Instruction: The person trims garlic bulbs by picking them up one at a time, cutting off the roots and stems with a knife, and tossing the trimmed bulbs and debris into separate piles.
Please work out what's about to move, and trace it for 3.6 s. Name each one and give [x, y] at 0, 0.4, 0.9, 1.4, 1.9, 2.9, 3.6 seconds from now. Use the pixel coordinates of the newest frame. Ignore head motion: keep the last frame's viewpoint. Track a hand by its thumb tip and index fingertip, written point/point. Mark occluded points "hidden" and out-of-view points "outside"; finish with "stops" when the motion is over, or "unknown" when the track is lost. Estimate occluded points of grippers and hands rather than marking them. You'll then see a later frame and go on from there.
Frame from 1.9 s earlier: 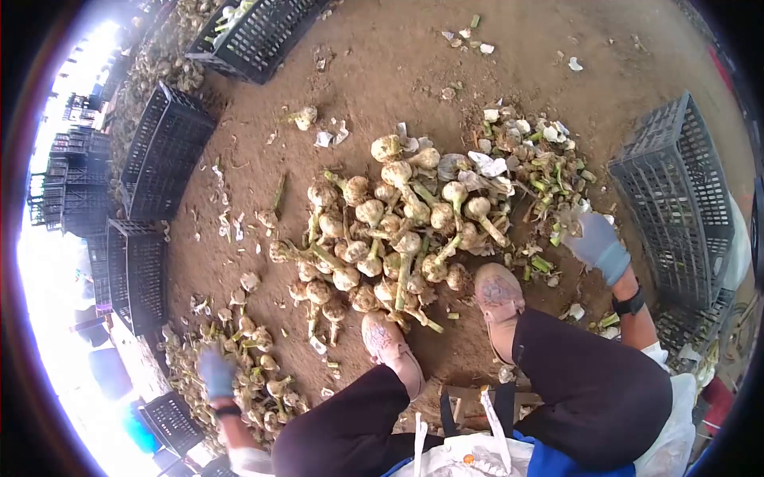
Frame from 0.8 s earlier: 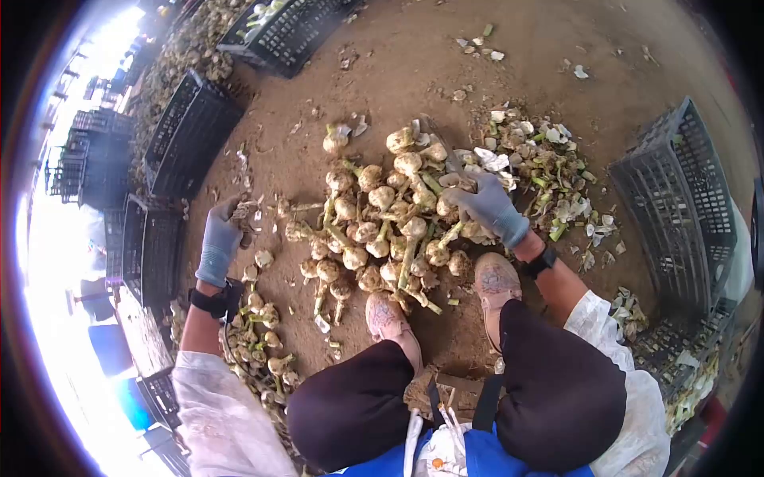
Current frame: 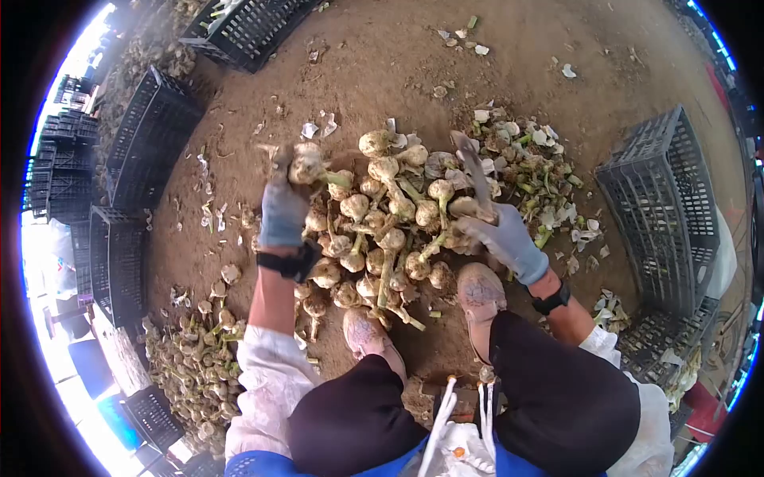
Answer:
knife with wooden handle: [476, 176] [425, 237] [404, 272] [404, 279] [467, 220] [451, 197] [440, 263]
garlic bulb with green stem: [307, 165] [395, 247] [413, 248] [423, 259] [445, 261] [205, 345] hidden
garlic bulb with pale stem: [463, 207] [463, 207] [463, 207] [463, 207] [463, 207] hidden [425, 245]
left hand: [279, 154]/[307, 149] [409, 255]/[423, 239] [412, 270]/[421, 251] [415, 290]/[427, 271] [436, 259]/[431, 226] [211, 339]/[200, 332] [422, 269]/[425, 240]
right hand: [463, 219]/[455, 215] [449, 260]/[445, 235] [456, 272]/[453, 250] [462, 264]/[460, 247] [452, 247]/[451, 256] [469, 220]/[476, 203] [468, 267]/[468, 241]

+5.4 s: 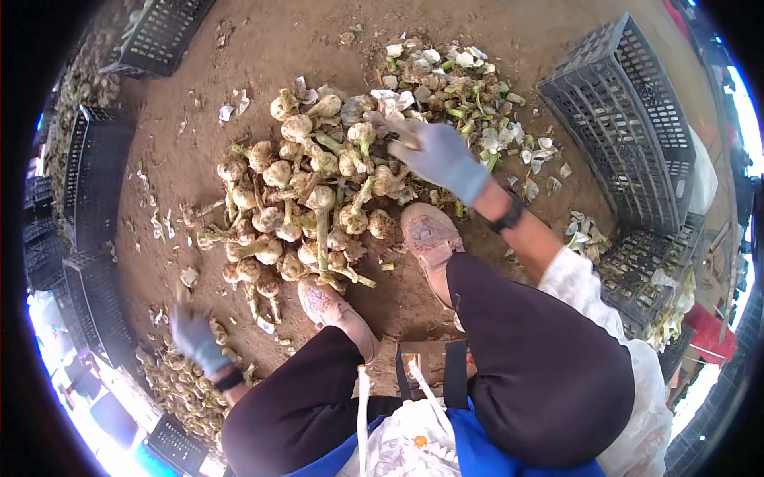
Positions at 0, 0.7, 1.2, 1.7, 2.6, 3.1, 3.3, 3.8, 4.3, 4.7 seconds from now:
knife with wooden handle: [392, 131] [368, 208] [358, 219] [397, 155] [358, 181] [376, 144] [362, 194] [360, 218] [402, 174] [403, 145]
garlic bulb with green stem: [362, 135] [355, 196] [363, 201] [385, 205] [179, 339] hidden hidden hidden hidden hidden
dirty garlic bulb: [386, 181] [386, 181] [386, 181] hidden hidden [368, 175] [371, 201] [374, 194] [369, 220] [386, 195]
left hand: [192, 306]/[179, 296] [354, 222]/[356, 191] [361, 235]/[369, 211] [361, 205]/[363, 177] [177, 329]/[174, 316] [371, 185]/[370, 160] [366, 207]/[361, 182] [360, 222]/[352, 196] [347, 208]/[360, 198] [352, 199]/[357, 178]
right hand: [396, 149]/[401, 136] [397, 207]/[392, 176] [405, 216]/[403, 201] [391, 201]/[388, 186] [389, 196]/[387, 166] [375, 190]/[371, 156] [388, 205]/[386, 166] [411, 215]/[406, 189] [440, 181]/[444, 178] [392, 189]/[384, 194]

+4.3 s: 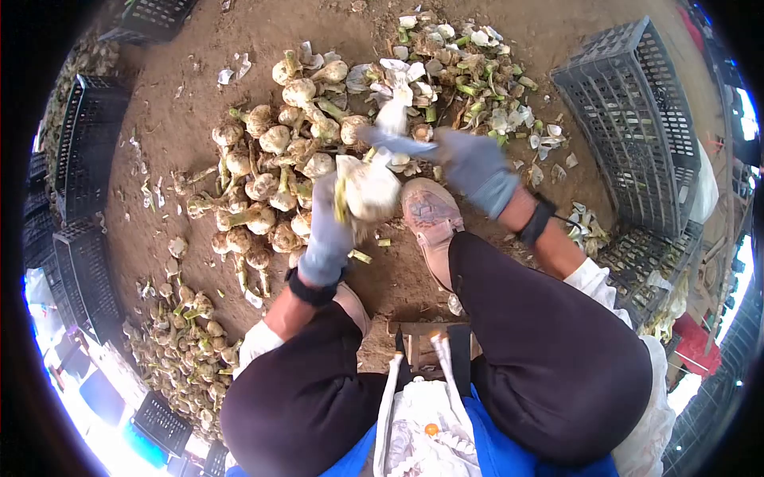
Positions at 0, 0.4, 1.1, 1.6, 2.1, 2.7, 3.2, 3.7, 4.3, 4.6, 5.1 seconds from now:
knife with wooden handle: [408, 145] [414, 114] [411, 149] [331, 134] [419, 136] [361, 203] [474, 129] [400, 126] [419, 100] [308, 64] [387, 118]
dirty garlic bulb: [371, 191] [391, 165] [355, 164] hidden hidden hidden hidden hidden hidden hidden hidden
garlic bulb with brown roots: [355, 130] [355, 130] [355, 130] [362, 149] [369, 168] [377, 175] [370, 201] [375, 185] [172, 249] hidden hidden
garlic bulb with dry stem: [334, 72] [334, 72] [334, 72] [334, 72] [334, 72] [334, 72] [334, 72] [334, 72] [334, 72] [328, 75] [342, 161]
left hand: [350, 176]/[364, 167] [355, 166]/[362, 144] [359, 152]/[362, 136] [176, 291]/[166, 282] [379, 177]/[377, 150] [374, 208]/[394, 184] [389, 213]/[387, 181] [372, 177]/[374, 161] [176, 258]/[172, 246] [158, 297]/[152, 281] [360, 175]/[353, 138]
right hand: [448, 156]/[452, 154] [400, 159]/[389, 164] [439, 177]/[439, 166] [360, 141]/[355, 113] [398, 160]/[407, 158] [416, 191]/[413, 171] [478, 159]/[478, 143] [399, 162]/[396, 170] [428, 116]/[431, 109] [333, 78]/[333, 66] [376, 145]/[383, 138]

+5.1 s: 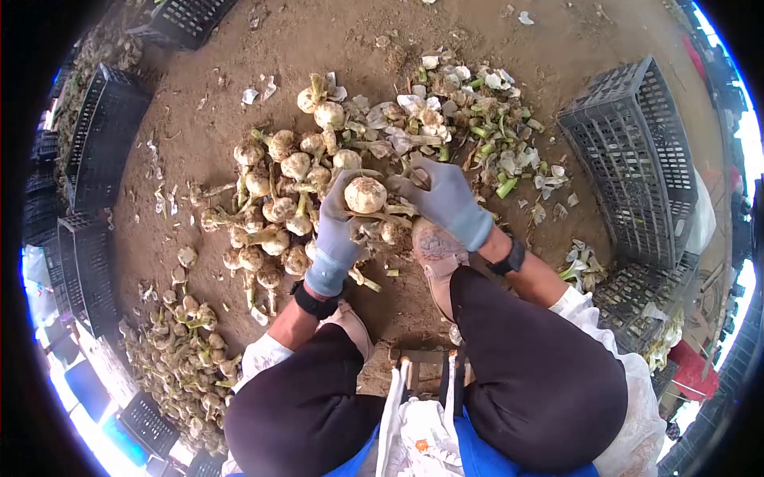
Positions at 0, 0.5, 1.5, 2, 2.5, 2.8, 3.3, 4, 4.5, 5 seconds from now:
knife with wooden handle: [408, 157] [362, 227] [419, 193] [445, 195] [331, 160] [351, 199] [375, 225] [444, 180] [412, 168] [387, 185]
garlic bulb with dry stem: [365, 194] [374, 206] [380, 216] [362, 211] hidden hidden hidden hidden hidden hidden
garlic bulb with green stem: [346, 161] [346, 161] [346, 161] [346, 161] [342, 165] [366, 204] [379, 204] [379, 232] [387, 215] [373, 210]
left hand: [380, 209]/[376, 174] [374, 223]/[370, 192] [389, 207]/[390, 187] [385, 194]/[389, 180] [155, 317]/[159, 307] [365, 224]/[372, 201] [360, 225]/[365, 198] [381, 235]/[386, 215] [383, 190]/[391, 184] [397, 201]/[384, 202]
right hand: [396, 182]/[403, 176] [414, 223]/[415, 207] [414, 214]/[415, 200] [458, 212]/[459, 197] [338, 174]/[349, 156] [383, 210]/[368, 177] [424, 225]/[423, 211] [470, 201]/[464, 191] [408, 197]/[397, 210] [422, 206]/[419, 192]

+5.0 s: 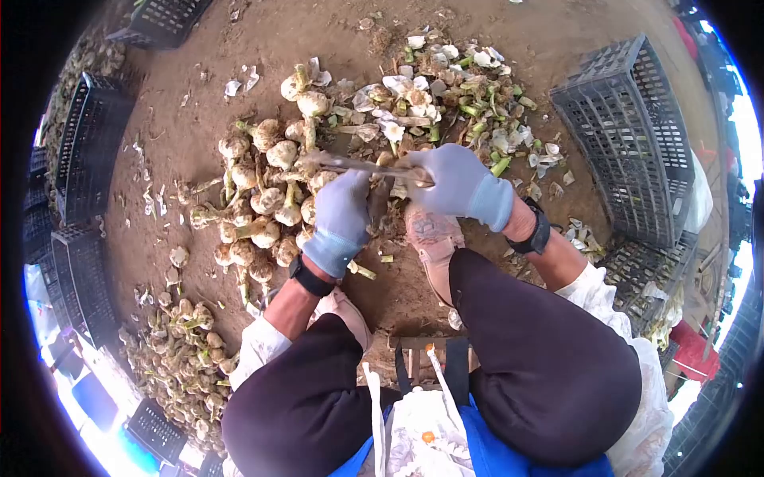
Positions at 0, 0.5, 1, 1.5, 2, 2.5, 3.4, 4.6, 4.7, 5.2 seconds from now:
knife with wooden handle: [376, 168] [323, 88] [331, 117] [349, 211] [486, 161] [394, 157] [303, 54] [459, 154] [484, 173] [400, 145]
garlic bulb with green stem: [362, 194] [193, 317] hidden hidden hidden hidden hidden hidden hidden hidden
garlic bulb with pale stem: [313, 104] [313, 104] [333, 162] [363, 191] [363, 198] [378, 198] hidden hidden hidden hidden
garlic bulb with thick stem: [294, 87] [294, 87] [294, 87] [294, 87] [294, 87] [294, 87] [292, 87] [378, 220] [386, 207] [371, 201]
left hand: [387, 184]/[373, 186] [198, 309]/[181, 302] [331, 207]/[341, 184] [360, 216]/[365, 182] [351, 189]/[357, 176] [383, 187]/[384, 176] [181, 302]/[173, 284] [394, 224]/[400, 205] [396, 211]/[393, 194] [366, 173]/[380, 175]
right hand: [413, 188]/[409, 174] [339, 112]/[352, 99] [339, 167]/[336, 133] [407, 211]/[402, 191] [479, 173]/[484, 161] [397, 198]/[392, 193] [282, 79]/[284, 83] [475, 173]/[476, 165] [472, 178]/[470, 164] [404, 189]/[402, 184]

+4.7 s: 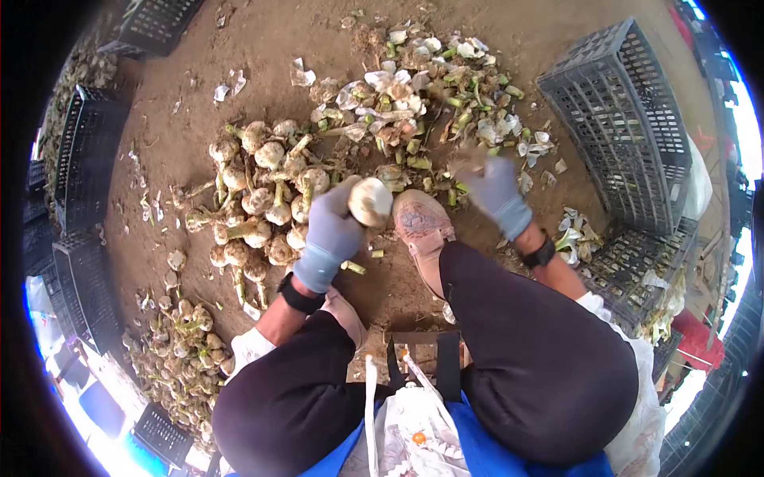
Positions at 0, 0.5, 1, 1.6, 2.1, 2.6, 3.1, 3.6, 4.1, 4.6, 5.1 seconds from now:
knife with wooden handle: [468, 163] [381, 139] [459, 165] [360, 122] [348, 209] [347, 209] [412, 147] [397, 134] [339, 167] [353, 230] [362, 121]
garlic bulb with thick stem: [370, 202] [356, 197] [268, 202] hidden hidden hidden hidden hidden hidden hidden hidden
garlic bulb with green stem: [343, 192] [343, 192] [343, 192] [343, 171] [356, 184] [362, 193] [346, 214] [371, 172] [344, 190] [172, 362] hidden
garlic bulb with brown roots: [370, 210] [370, 210] [370, 210] [370, 210] [370, 210] [370, 210] [370, 210] [370, 210] [367, 197] [364, 184] [361, 171]
left hand: [377, 205]/[374, 188] [347, 168]/[362, 170] [271, 190]/[272, 178] [338, 206]/[332, 176] [360, 195]/[352, 170] [357, 218]/[371, 203] [350, 207]/[357, 189] [326, 167]/[326, 158] [353, 179]/[358, 187] [172, 354]/[166, 362] [343, 190]/[335, 165]
right hand: [456, 169]/[454, 155] [385, 182]/[385, 178] [451, 172]/[454, 156] [342, 173]/[348, 157] [396, 212]/[395, 190] [396, 200]/[392, 183] [438, 167]/[441, 159] [375, 164]/[373, 184] [373, 179]/[374, 159] [383, 230]/[362, 207] [352, 167]/[363, 166]

